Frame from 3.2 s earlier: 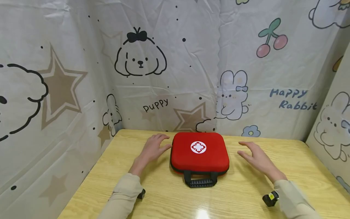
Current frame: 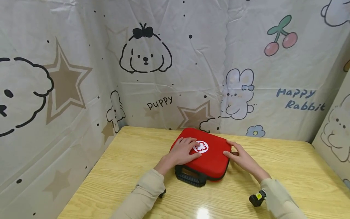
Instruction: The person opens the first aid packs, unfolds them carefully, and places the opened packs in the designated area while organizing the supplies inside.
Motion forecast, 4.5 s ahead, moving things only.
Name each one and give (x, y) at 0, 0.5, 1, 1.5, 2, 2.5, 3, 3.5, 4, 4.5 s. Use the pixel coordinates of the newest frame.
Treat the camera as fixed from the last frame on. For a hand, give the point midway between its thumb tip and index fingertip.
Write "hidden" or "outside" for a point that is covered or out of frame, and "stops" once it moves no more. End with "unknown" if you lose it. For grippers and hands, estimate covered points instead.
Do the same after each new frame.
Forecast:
left hand: (199, 149) (198, 148) (195, 146) (209, 149) stops
right hand: (223, 145) (223, 150) (222, 159) (218, 156) (218, 158) (225, 154) (226, 157) (226, 158) (229, 160) (227, 167)

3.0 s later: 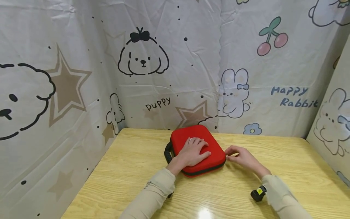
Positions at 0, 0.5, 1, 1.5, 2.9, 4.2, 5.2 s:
right hand: (224, 155) (224, 156) (226, 158) (225, 164) (215, 169) (222, 168) (220, 174)

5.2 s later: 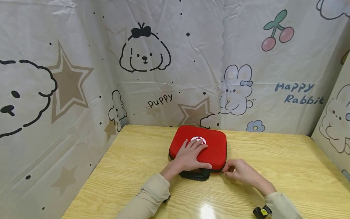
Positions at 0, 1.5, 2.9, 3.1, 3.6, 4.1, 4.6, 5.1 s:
left hand: (208, 154) (204, 153) (205, 153) (205, 153) (205, 152) (199, 163) (201, 164) (204, 164)
right hand: (223, 171) (231, 164) (220, 170) (219, 170) (215, 170) (224, 163) (226, 163) (225, 169)

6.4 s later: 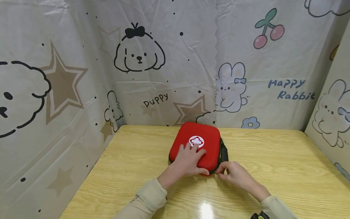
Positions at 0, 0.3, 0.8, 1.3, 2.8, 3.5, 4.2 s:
left hand: (205, 160) (197, 158) (198, 156) (200, 155) (192, 157) (197, 157) (201, 157)
right hand: (216, 173) (222, 169) (225, 167) (224, 169) (221, 167) (215, 173) (213, 173)

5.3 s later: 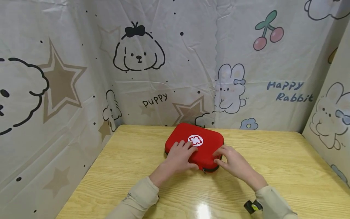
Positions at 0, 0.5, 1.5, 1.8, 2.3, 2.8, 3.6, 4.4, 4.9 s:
red first aid case: (195, 147) (195, 146) (202, 147) stops
left hand: (196, 156) (194, 156) (192, 153) (190, 149) (191, 156) (196, 161) (187, 155) (207, 160) (219, 160)
right hand: (212, 160) (210, 158) (208, 163) (206, 166) (217, 154) (217, 156) (214, 159) (226, 159) (226, 164)

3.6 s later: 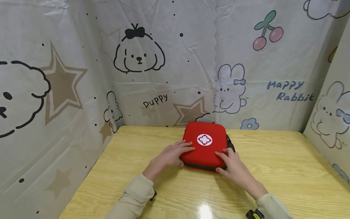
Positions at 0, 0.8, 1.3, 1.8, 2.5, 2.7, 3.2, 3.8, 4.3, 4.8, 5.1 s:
red first aid case: (205, 146) (204, 146) (204, 146) (205, 146) (202, 145) (203, 144) (204, 141) (199, 142) (191, 141) (195, 144) (197, 146)
left hand: (188, 155) (207, 160) (219, 161) (221, 158) (218, 155) (217, 150) (207, 142) (184, 132) (163, 131) (157, 141) (155, 149)
right hand: (214, 159) (227, 159) (227, 164) (227, 164) (224, 163) (225, 163) (223, 161) (223, 161) (225, 161) (238, 162) (241, 164)

